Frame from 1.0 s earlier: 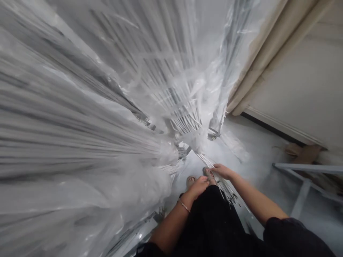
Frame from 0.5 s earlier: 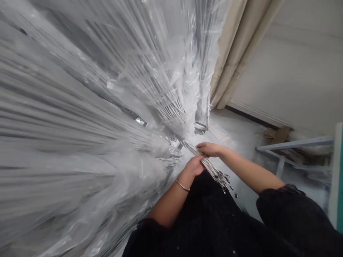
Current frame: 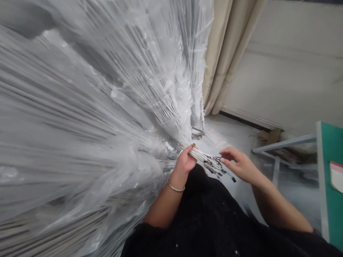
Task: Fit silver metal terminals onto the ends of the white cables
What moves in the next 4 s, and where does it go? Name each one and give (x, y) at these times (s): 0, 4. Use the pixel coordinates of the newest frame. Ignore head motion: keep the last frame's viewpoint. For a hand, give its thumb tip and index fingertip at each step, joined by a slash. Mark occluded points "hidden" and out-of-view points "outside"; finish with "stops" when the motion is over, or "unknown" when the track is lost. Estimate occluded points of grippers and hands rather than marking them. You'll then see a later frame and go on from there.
left hand: (193, 145)/(192, 144) (183, 164)/(182, 163)

